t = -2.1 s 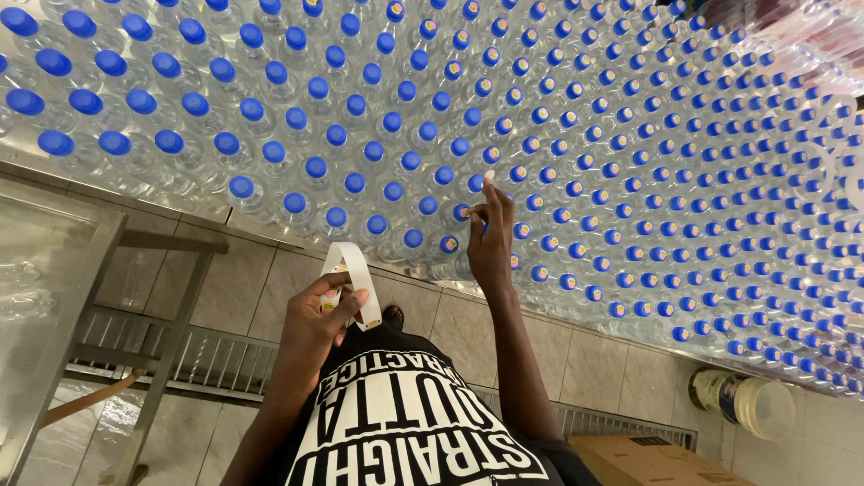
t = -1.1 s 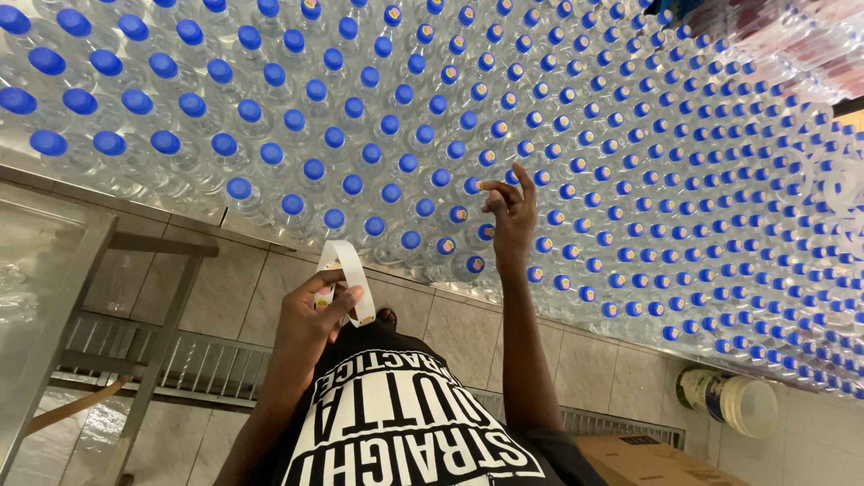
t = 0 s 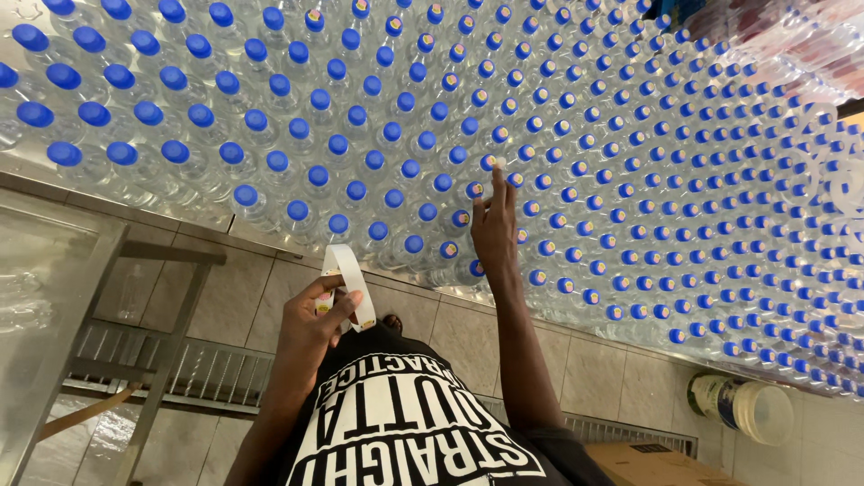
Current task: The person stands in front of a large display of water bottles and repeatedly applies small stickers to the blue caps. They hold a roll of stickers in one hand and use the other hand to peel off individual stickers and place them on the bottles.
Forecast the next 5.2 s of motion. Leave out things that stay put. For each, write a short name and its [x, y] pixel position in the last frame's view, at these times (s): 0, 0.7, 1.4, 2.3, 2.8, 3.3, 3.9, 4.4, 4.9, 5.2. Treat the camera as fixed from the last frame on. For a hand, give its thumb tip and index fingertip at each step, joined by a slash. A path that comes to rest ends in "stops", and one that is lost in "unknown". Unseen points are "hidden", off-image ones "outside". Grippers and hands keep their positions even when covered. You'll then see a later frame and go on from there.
white sticker roll strip: [346, 288] [338, 285] [316, 287] [327, 288] [333, 284] [344, 259] [364, 268] [371, 281] [374, 282] [378, 289]
left hand: [356, 294]/[352, 283] [352, 293]/[351, 280] [332, 298]/[328, 283] [339, 291]/[335, 278] [348, 289]/[345, 274] [354, 255]/[356, 241] [391, 268]/[387, 261] [399, 282]/[388, 262] [382, 275]/[391, 264] [397, 287]/[389, 258]
right hand: [481, 198]/[496, 167] [498, 172]/[503, 157] [485, 121]/[474, 122] [476, 118]/[472, 120] [486, 113]/[481, 117] [385, 300]/[391, 278] [404, 293]/[404, 282] [413, 299]/[408, 303] [431, 307]/[433, 303] [413, 319]/[420, 312]

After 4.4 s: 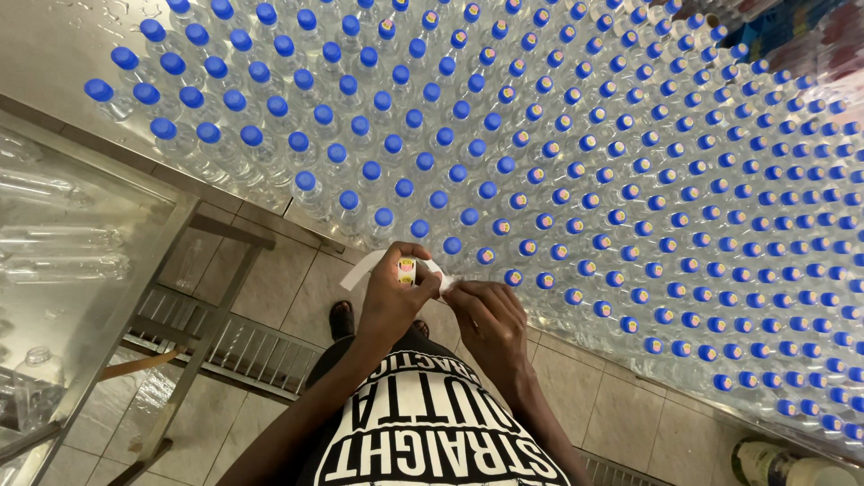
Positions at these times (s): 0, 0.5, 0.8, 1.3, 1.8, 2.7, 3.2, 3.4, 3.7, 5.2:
white sticker roll strip: [412, 271] [415, 272] [418, 278] [424, 279] [431, 280] [428, 282] [429, 284] [429, 285] [433, 284] [442, 286]
left hand: [438, 276]/[430, 256] [423, 267]/[433, 257] [436, 279]/[432, 251] [440, 280]/[444, 259] [444, 284]/[452, 264] [442, 273]/[445, 252] [448, 280]/[452, 261] [447, 282]/[454, 264] [450, 281]/[456, 264] [442, 268]/[452, 260]
right hand: [449, 293]/[444, 296] [466, 303]/[468, 300] [447, 312]/[455, 306] [445, 307]/[452, 291] [452, 304]/[458, 282] [456, 312]/[490, 280] [452, 305]/[474, 272] [453, 306]/[470, 278] [456, 306]/[480, 269] [468, 314]/[503, 271]

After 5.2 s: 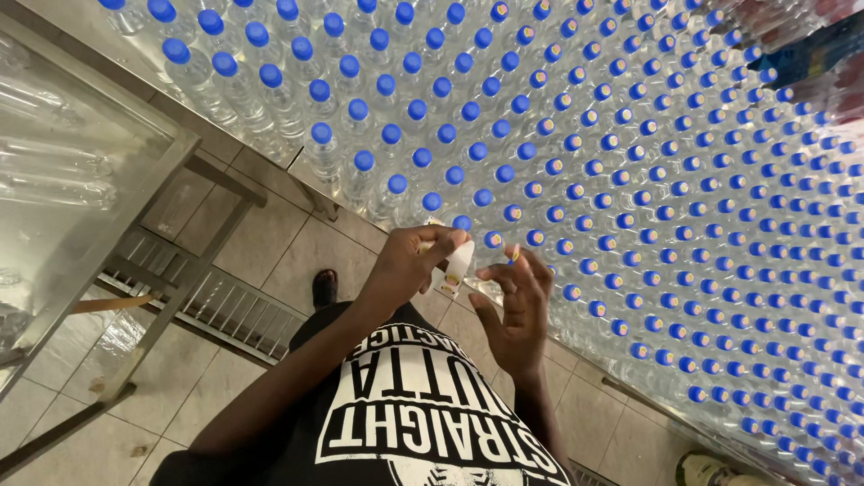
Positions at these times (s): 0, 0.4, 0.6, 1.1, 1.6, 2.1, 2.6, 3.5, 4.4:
white sticker roll strip: [452, 261] [446, 259] [448, 259] [447, 261] [391, 264] [379, 262] [384, 258] stops
left hand: [456, 242]/[466, 235] [465, 249]/[471, 237] [464, 257]/[475, 241] [463, 259]/[473, 242] [391, 248]/[403, 236] [383, 247]/[392, 236] [386, 245]/[396, 233] [391, 240]/[402, 229] [391, 239]/[401, 227]
right hand: [476, 292]/[521, 252] [464, 289]/[501, 262] [467, 282]/[505, 255] [467, 286]/[502, 258] [478, 239]/[522, 197] [468, 224]/[507, 184] [467, 221]/[500, 186] [476, 205]/[515, 176] [496, 201]/[530, 165]

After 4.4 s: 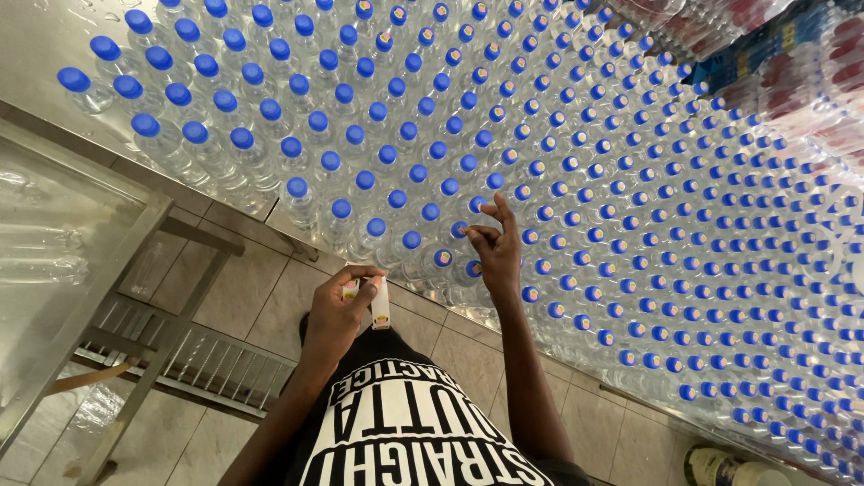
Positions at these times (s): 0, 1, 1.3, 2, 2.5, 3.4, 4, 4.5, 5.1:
white sticker roll strip: [374, 298] [369, 298] [368, 300] [364, 299] [365, 300] [356, 295] [355, 297] [350, 297] [352, 288]
left hand: [376, 284]/[385, 271] [371, 286]/[380, 274] [369, 284]/[377, 272] [364, 288]/[376, 277] [362, 289]/[373, 278] [358, 282]/[368, 272] [360, 283]/[368, 279] [355, 282]/[362, 277] [351, 266]/[361, 254]
right hand: [472, 232]/[500, 195] [463, 223]/[503, 189] [486, 215]/[517, 190] [493, 213]/[506, 188] [485, 212]/[494, 184] [513, 182]/[504, 179] [511, 181]/[499, 179] [506, 176]/[502, 174] [502, 181]/[497, 185]

